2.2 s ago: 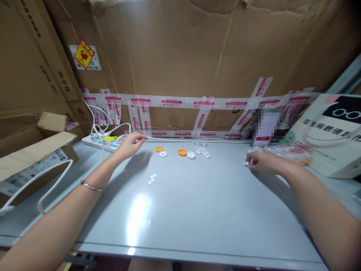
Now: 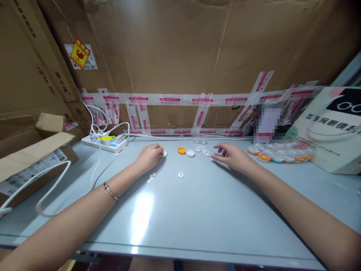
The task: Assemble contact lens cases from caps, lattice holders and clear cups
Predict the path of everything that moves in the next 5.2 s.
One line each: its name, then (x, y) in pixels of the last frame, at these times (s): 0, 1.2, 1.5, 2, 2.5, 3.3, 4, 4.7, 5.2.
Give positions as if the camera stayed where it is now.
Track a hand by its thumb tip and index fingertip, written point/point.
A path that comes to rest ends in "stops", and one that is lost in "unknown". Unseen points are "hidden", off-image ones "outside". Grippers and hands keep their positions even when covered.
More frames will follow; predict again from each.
white round cap disc: (165, 154) (181, 174) stops
left hand: (161, 154)/(163, 156) (115, 162)/(119, 162) (129, 169)/(132, 169) (132, 165)/(131, 166) (179, 170)/(179, 171) (180, 172)/(181, 175) (177, 175)/(185, 174) stops
right hand: (212, 156)/(213, 151) (200, 163)/(198, 163) (201, 163)/(199, 164) (197, 168)/(195, 168) (184, 177)/(180, 167) (185, 177)/(181, 167) (186, 177)/(181, 172) (186, 177)/(182, 175) (185, 177)/(182, 176)

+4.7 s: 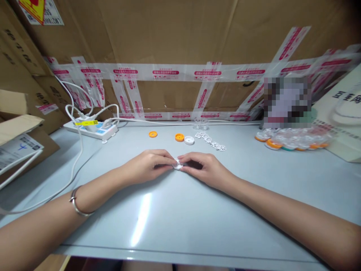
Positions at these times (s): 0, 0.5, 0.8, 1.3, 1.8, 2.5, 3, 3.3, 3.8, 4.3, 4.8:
tiny white gear: (142, 167) (142, 167) (142, 167) (142, 167) (142, 167) (142, 167) (143, 167) (147, 168) (174, 165) (174, 164) hidden
left hand: (171, 168)/(180, 167) (171, 167)/(180, 168) (171, 168)/(180, 168) (172, 169)/(180, 169) (171, 169)/(182, 168) (147, 151)/(150, 153) (142, 168)/(145, 168) (145, 167)/(147, 171) (169, 166)/(173, 169) (168, 167)/(177, 169) (146, 162)/(148, 165)
right hand: (182, 168)/(177, 166) (182, 169)/(178, 167) (182, 169)/(177, 167) (182, 170)/(178, 167) (182, 169)/(178, 168) (182, 169)/(178, 164) (183, 173)/(178, 159) (182, 171)/(181, 162) (182, 171)/(179, 158) (181, 172)/(180, 159) (182, 172)/(178, 167)

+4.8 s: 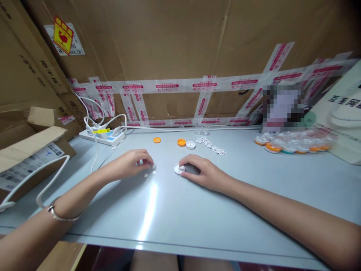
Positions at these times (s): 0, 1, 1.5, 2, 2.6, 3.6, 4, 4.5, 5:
tiny white gear: (154, 166) (156, 167) (186, 161) (185, 161) (183, 168) (182, 171) (183, 171) (183, 171) hidden
left hand: (152, 165)/(153, 167) (153, 166)/(159, 168) (185, 162)/(184, 158) (186, 181)/(177, 166) (181, 177)/(183, 164) (182, 178)/(183, 165) (182, 177)/(183, 165) (181, 177)/(183, 165) (178, 150)/(177, 146)
right hand: (183, 173)/(180, 170) (182, 176)/(177, 172) (188, 165)/(184, 163) (188, 164)/(185, 165) (188, 170)/(184, 172) (188, 172)/(183, 174) (190, 172)/(184, 174) (189, 175)/(184, 176) (193, 163)/(194, 167)

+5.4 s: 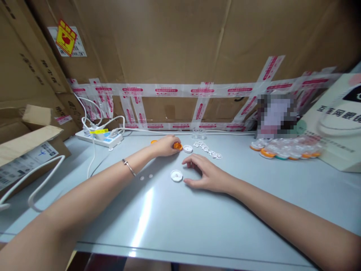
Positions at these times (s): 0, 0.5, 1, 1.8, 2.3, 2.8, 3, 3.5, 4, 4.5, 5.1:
large orange cap: (178, 146) (166, 166) (171, 170) (177, 172) (178, 173) (179, 174) (179, 174) (180, 174) (180, 173) (178, 175) (176, 174)
white lattice holder stem: (218, 157) (218, 157) (218, 157) (218, 157) (218, 157) (218, 157) (218, 157) (218, 157) (218, 157) (218, 157) (215, 144)
left hand: (180, 150)/(181, 145) (164, 174)/(166, 163) (169, 176)/(175, 167) (172, 177)/(183, 170) (176, 178)/(182, 175) (178, 179)/(180, 180) (177, 179)/(180, 179) (176, 178)/(182, 178) (179, 179)/(186, 174) (175, 172)/(181, 167) (175, 164)/(179, 159)
right hand: (185, 181)/(184, 168) (178, 185)/(175, 172) (180, 182)/(175, 173) (179, 182)/(176, 173) (178, 183)/(175, 174) (178, 184)/(179, 176) (181, 183)/(179, 176) (184, 178)/(179, 176) (219, 135)/(214, 132) (238, 151)/(238, 149) (211, 146)/(212, 146)

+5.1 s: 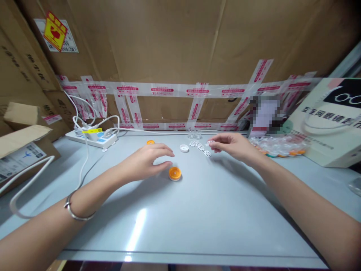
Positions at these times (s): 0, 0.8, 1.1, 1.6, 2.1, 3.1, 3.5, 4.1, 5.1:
white lattice holder stem: (211, 143) (178, 147) (174, 153) (183, 166) (177, 162) (177, 164) (176, 162) (175, 158) (179, 158)
white lattice basket flap: (201, 148) (201, 148) (201, 148) (181, 152) (177, 158) (178, 163) (178, 160) (176, 159) (180, 159)
left hand: (172, 163)/(176, 159) (172, 152)/(172, 150) (169, 157)/(169, 156) (180, 169)/(177, 169) (176, 164)/(173, 164) (176, 165)/(172, 165) (177, 168)/(175, 161) (170, 161)/(171, 161) (174, 161)/(174, 161)
right hand: (207, 145)/(208, 145) (203, 141)/(206, 143) (198, 145)/(203, 147) (182, 155)/(188, 155) (181, 164)/(180, 160) (182, 170)/(175, 165) (184, 162)/(176, 163) (201, 140)/(200, 140) (199, 143)/(200, 145)

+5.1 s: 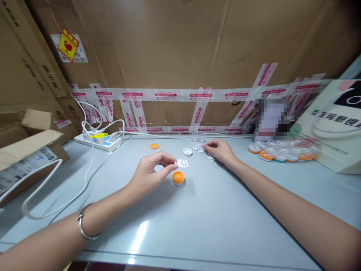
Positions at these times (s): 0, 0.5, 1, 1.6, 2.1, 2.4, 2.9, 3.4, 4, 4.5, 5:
white lattice holder stem: (182, 163) (181, 164) (180, 163) (181, 163) (180, 166) (179, 166) (179, 168) (180, 169) (180, 170) (183, 170) (180, 163)
white lattice basket flap: (183, 163) (182, 165) (181, 163) (182, 164) (181, 166) (180, 167) (180, 170) (180, 171) (180, 171) (184, 171) (181, 164)
white lattice basket flap: (202, 149) (204, 145) (193, 147) (188, 148) (177, 156) (176, 157) (177, 161) (176, 164) (176, 165) (180, 165) (177, 157)
left hand: (177, 165)/(177, 165) (176, 166)/(175, 166) (175, 165)/(174, 165) (177, 167)/(175, 166) (176, 167)/(175, 167) (177, 168)/(173, 168) (180, 170)/(174, 170) (181, 172)/(175, 172) (180, 173)/(177, 173) (180, 173)/(181, 171) (178, 172)/(175, 172)
right hand: (203, 147)/(204, 148) (204, 145)/(205, 145) (195, 150)/(195, 147) (190, 156)/(188, 152) (185, 168)/(180, 163) (186, 169)/(180, 165) (191, 175)/(179, 170) (191, 177)/(177, 176) (191, 177)/(178, 175) (183, 175)/(178, 172) (182, 164)/(179, 159)

